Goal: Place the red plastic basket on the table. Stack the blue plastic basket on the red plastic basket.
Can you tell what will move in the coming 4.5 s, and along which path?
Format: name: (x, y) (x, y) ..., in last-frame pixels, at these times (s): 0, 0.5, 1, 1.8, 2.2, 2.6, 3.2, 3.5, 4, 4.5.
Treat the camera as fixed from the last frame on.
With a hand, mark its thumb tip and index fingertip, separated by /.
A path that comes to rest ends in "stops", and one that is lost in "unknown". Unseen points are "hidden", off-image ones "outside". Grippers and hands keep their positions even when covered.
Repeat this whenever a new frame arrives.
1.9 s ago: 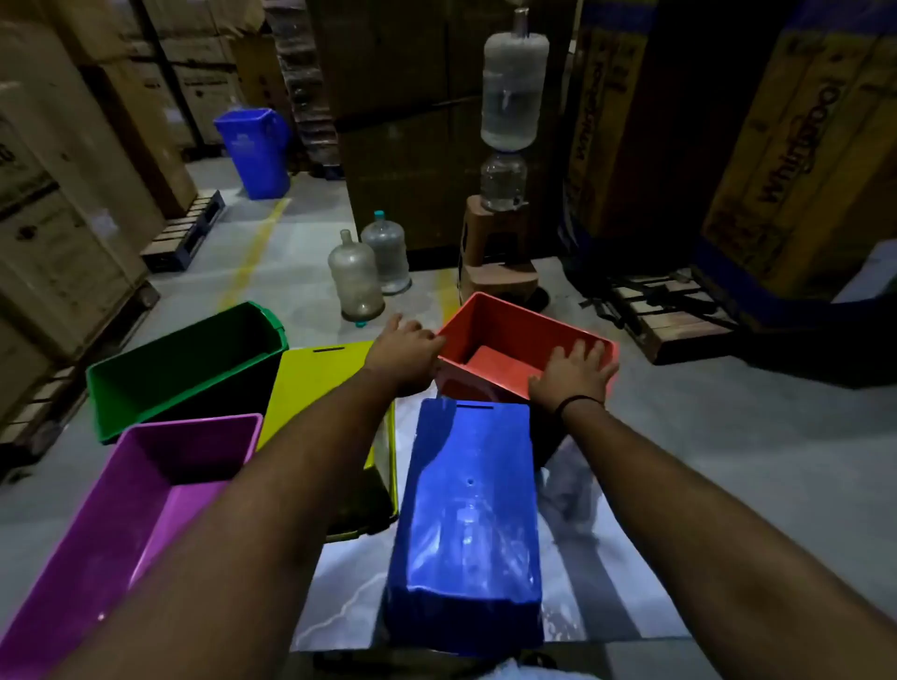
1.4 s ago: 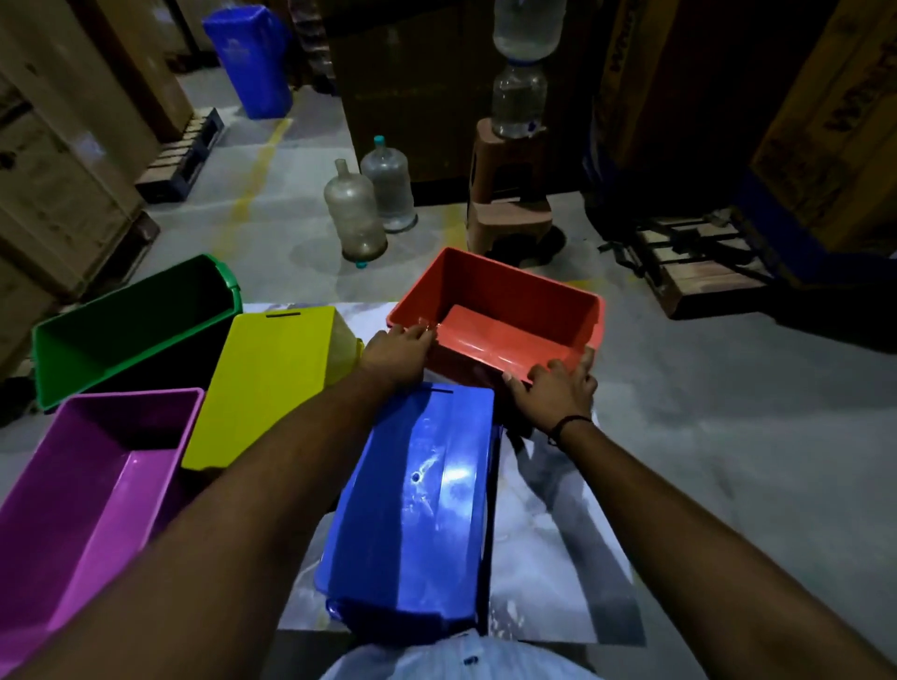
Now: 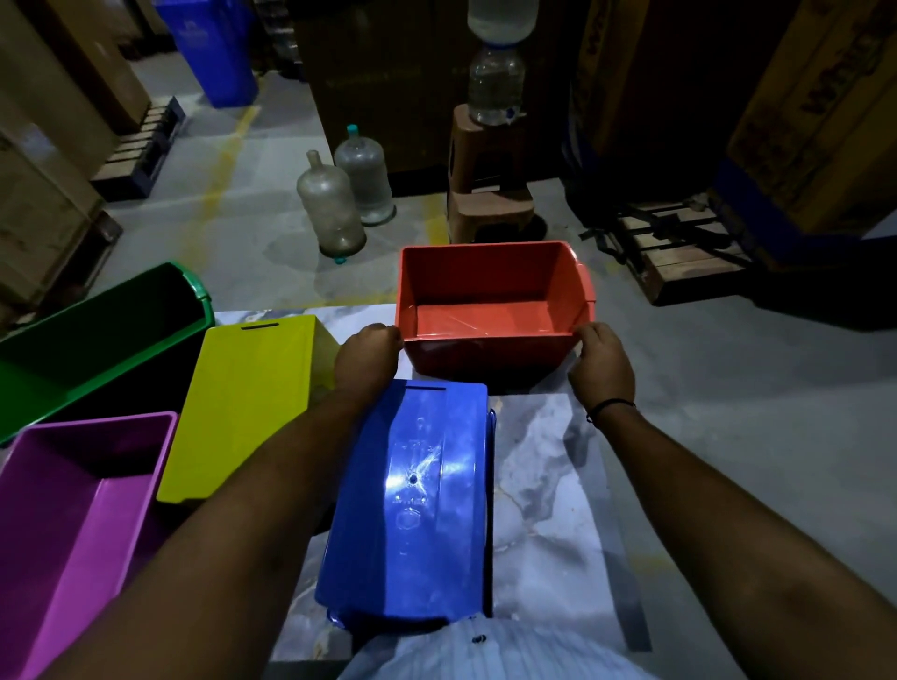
blue plastic basket: (411, 498) (411, 498) (411, 498) (411, 498) (411, 498) (427, 504) (427, 467) (436, 466) (455, 443) (469, 448)
left hand: (397, 339)/(395, 346) (408, 359)/(398, 327) (422, 363)/(403, 334) (421, 371)/(418, 341) (386, 386)/(383, 354) (388, 414)/(366, 381) (363, 325)/(372, 369) (338, 341)/(346, 363) (345, 371)/(360, 376) (345, 436)/(359, 427)
right hand: (583, 356)/(573, 339) (582, 376)/(580, 330) (579, 370)/(584, 325) (571, 388)/(570, 339) (512, 400)/(519, 365) (470, 403)/(475, 399) (523, 361)/(510, 362) (444, 370)/(519, 334) (376, 412)/(387, 393) (341, 501)/(357, 485)

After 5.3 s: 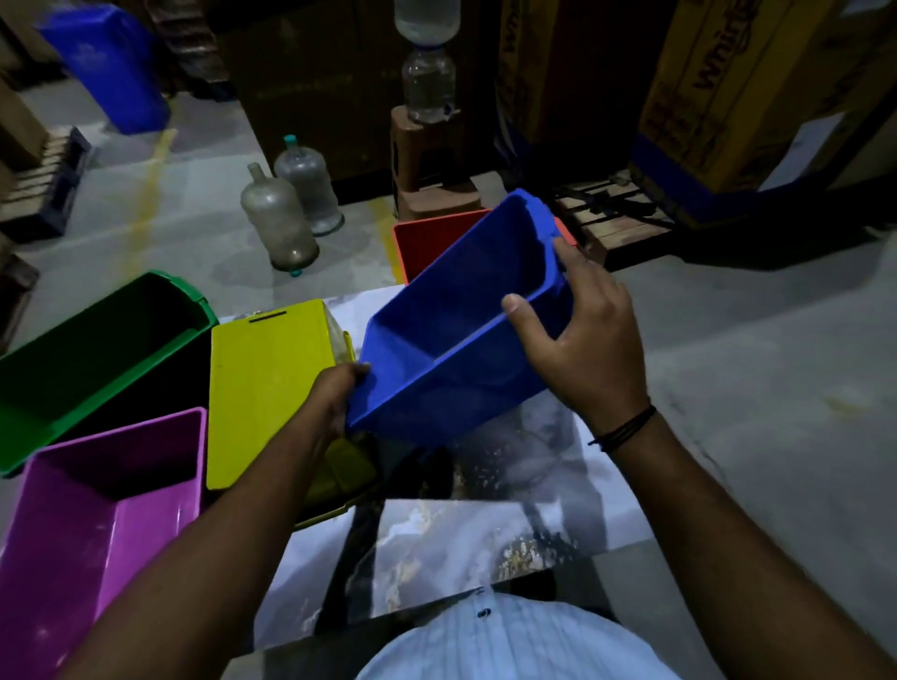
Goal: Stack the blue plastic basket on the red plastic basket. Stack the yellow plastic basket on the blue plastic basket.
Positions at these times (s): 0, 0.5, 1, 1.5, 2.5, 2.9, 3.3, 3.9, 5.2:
blue plastic basket: (460, 325) (483, 296) (494, 236) (509, 188) (493, 240) (490, 246) stops
yellow plastic basket: (276, 397) (276, 397) (276, 397) (276, 397) (276, 397) (276, 397) (276, 397) (276, 397) (367, 393)
left hand: (370, 372)/(378, 376) (341, 302)/(375, 314) (387, 215)/(390, 206) (454, 221)/(412, 173) (456, 278)/(414, 257) (448, 290)/(413, 261) (451, 289)/(405, 268) (350, 298)/(343, 290) (336, 403)/(291, 377)
right hand: (515, 295)/(556, 244) (593, 235)/(618, 211) (591, 205)/(641, 175) (565, 212)/(616, 183) (553, 266)/(573, 247) (551, 272)/(568, 257) (548, 273)/(568, 259) (477, 300)/(482, 276) (391, 363)/(401, 335)

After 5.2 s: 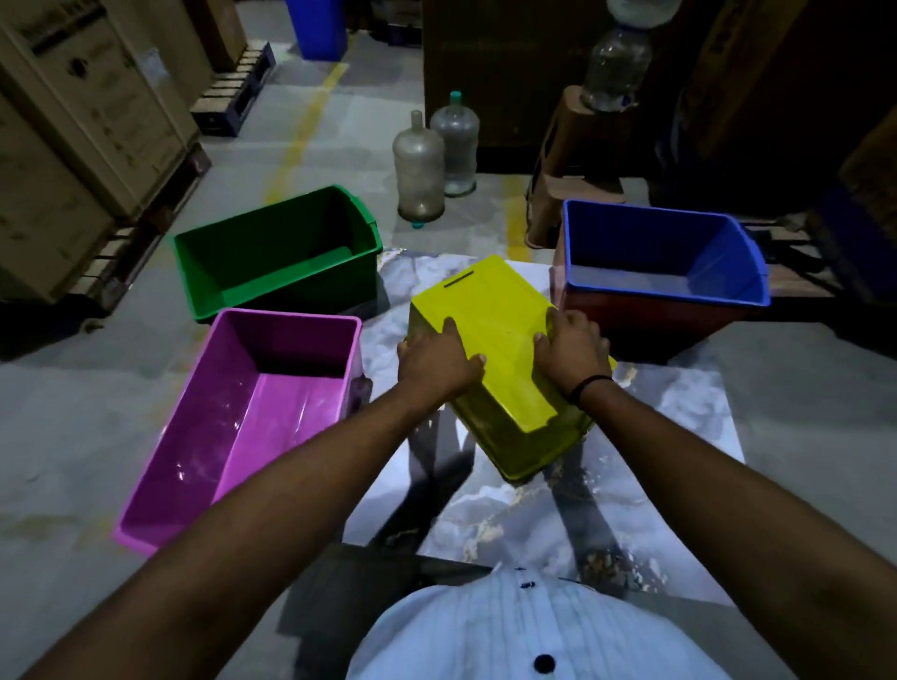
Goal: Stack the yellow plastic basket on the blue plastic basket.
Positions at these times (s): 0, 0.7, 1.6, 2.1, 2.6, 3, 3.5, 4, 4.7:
yellow plastic basket: (502, 358) (501, 370) (506, 312) (484, 328) (485, 298) (481, 240) (556, 240) (692, 186) (681, 238)
left hand: (481, 357)/(444, 319) (470, 329)/(467, 361) (394, 203)/(430, 260) (407, 305)/(392, 302) (388, 307)/(389, 286) (354, 281)/(359, 295) (436, 210)/(413, 220) (596, 205)/(572, 142) (630, 265)/(593, 220)
right hand: (538, 337)/(553, 314) (555, 345)/(563, 364) (600, 275)/(564, 279) (577, 291)/(561, 320) (574, 288)/(575, 308) (564, 258)/(578, 254) (682, 248)/(720, 209) (795, 233)/(877, 200) (751, 275)/(826, 245)

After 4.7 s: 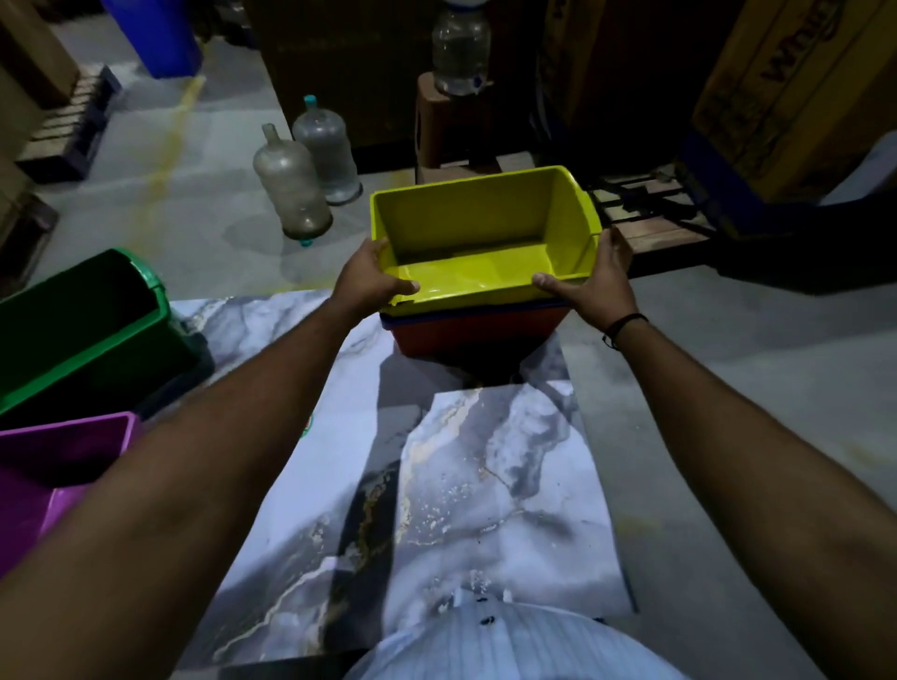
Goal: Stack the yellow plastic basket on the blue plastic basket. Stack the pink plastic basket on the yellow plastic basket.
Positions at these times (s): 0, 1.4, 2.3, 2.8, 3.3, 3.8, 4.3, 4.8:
yellow plastic basket: (484, 243) (481, 262) (488, 255) stops
pink plastic basket: (49, 484) (49, 484) (49, 484) (49, 484) (90, 532) (261, 432) (273, 398) (265, 399)
left hand: (421, 289)/(384, 244) (418, 312)/(383, 285) (237, 370)/(225, 347) (120, 451)/(88, 424) (172, 496)/(166, 479) (244, 518)/(285, 506) (229, 554)/(274, 475) (206, 523)/(263, 505)
right hand: (539, 278)/(609, 231) (531, 302)/(599, 275) (341, 345)/(365, 303) (170, 423)/(179, 380) (134, 456)/(151, 414) (288, 392)/(300, 342) (353, 394)/(363, 363) (308, 406)/(332, 375)

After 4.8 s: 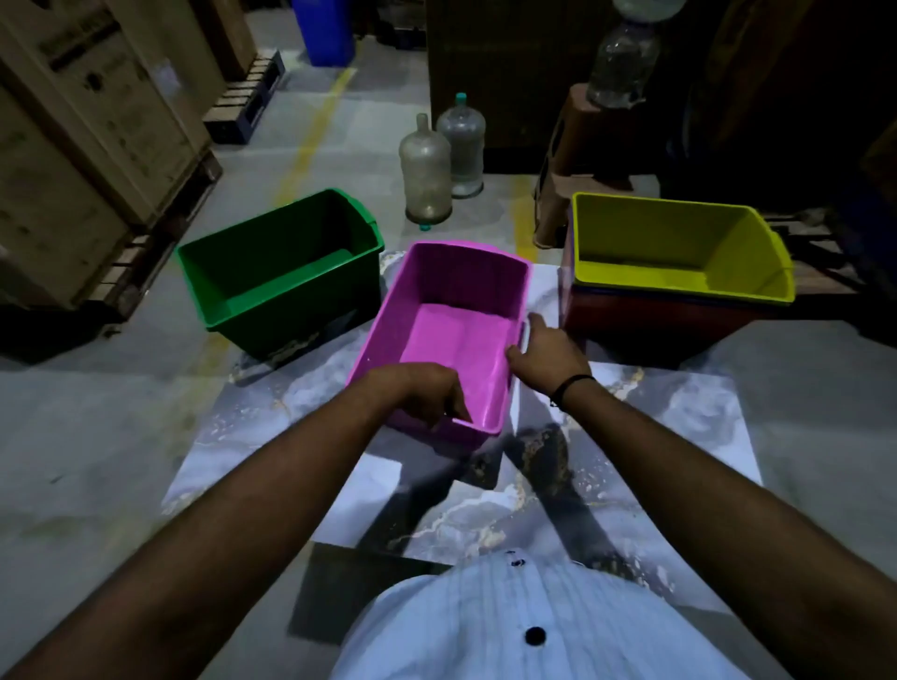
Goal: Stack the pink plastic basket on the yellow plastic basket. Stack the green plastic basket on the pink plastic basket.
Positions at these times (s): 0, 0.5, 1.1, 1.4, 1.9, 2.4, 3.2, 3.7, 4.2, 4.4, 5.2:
pink plastic basket: (448, 339) (451, 357) (459, 321) (503, 283) (625, 215) (722, 184) (693, 239) (690, 241) (688, 242) (688, 243) (678, 251)
left hand: (422, 423)/(461, 423) (359, 367)/(360, 318) (370, 356)/(375, 348) (379, 264)/(392, 277) (509, 183)/(508, 190) (659, 200)/(621, 143) (650, 272)/(595, 227) (643, 279)/(599, 233) (627, 283)/(583, 261) (638, 286)/(581, 268) (482, 264)/(466, 246)
right hand: (513, 347)/(530, 326) (535, 351)/(553, 337) (525, 272)/(544, 255) (629, 221)/(627, 212) (771, 177)/(776, 183) (792, 207)/(862, 184) (743, 287)/(779, 266) (741, 288)/(779, 270) (741, 290)/(799, 272) (742, 290)/(802, 268) (558, 279)/(585, 239)

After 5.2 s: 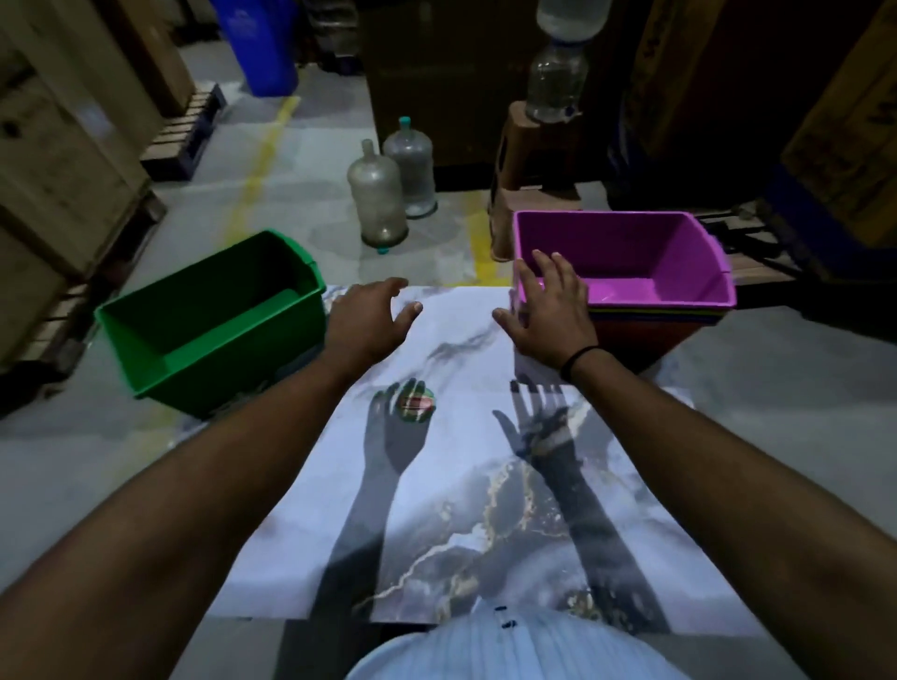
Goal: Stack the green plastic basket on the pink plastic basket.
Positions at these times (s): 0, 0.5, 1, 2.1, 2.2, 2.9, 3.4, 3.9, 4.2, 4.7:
green plastic basket: (214, 322) (214, 322) (232, 315) (338, 373) (342, 370) (418, 263) (497, 186) (611, 226) (612, 230) (628, 221)
left hand: (419, 304)/(403, 285) (242, 366)/(220, 332) (215, 377)/(208, 352) (237, 391)/(225, 361) (234, 384)/(224, 354) (281, 251)/(284, 228) (378, 117)/(389, 59) (531, 213)/(534, 157) (552, 200)/(546, 153) (563, 191)/(572, 137)
right hand: (499, 312)/(523, 267) (349, 350)/(359, 302) (322, 364)/(332, 320) (393, 358)/(412, 337) (390, 343)/(411, 322) (490, 179)/(499, 176) (619, 155)/(635, 155) (730, 185)/(741, 183) (716, 234)/(736, 224) (750, 223)/(767, 211)

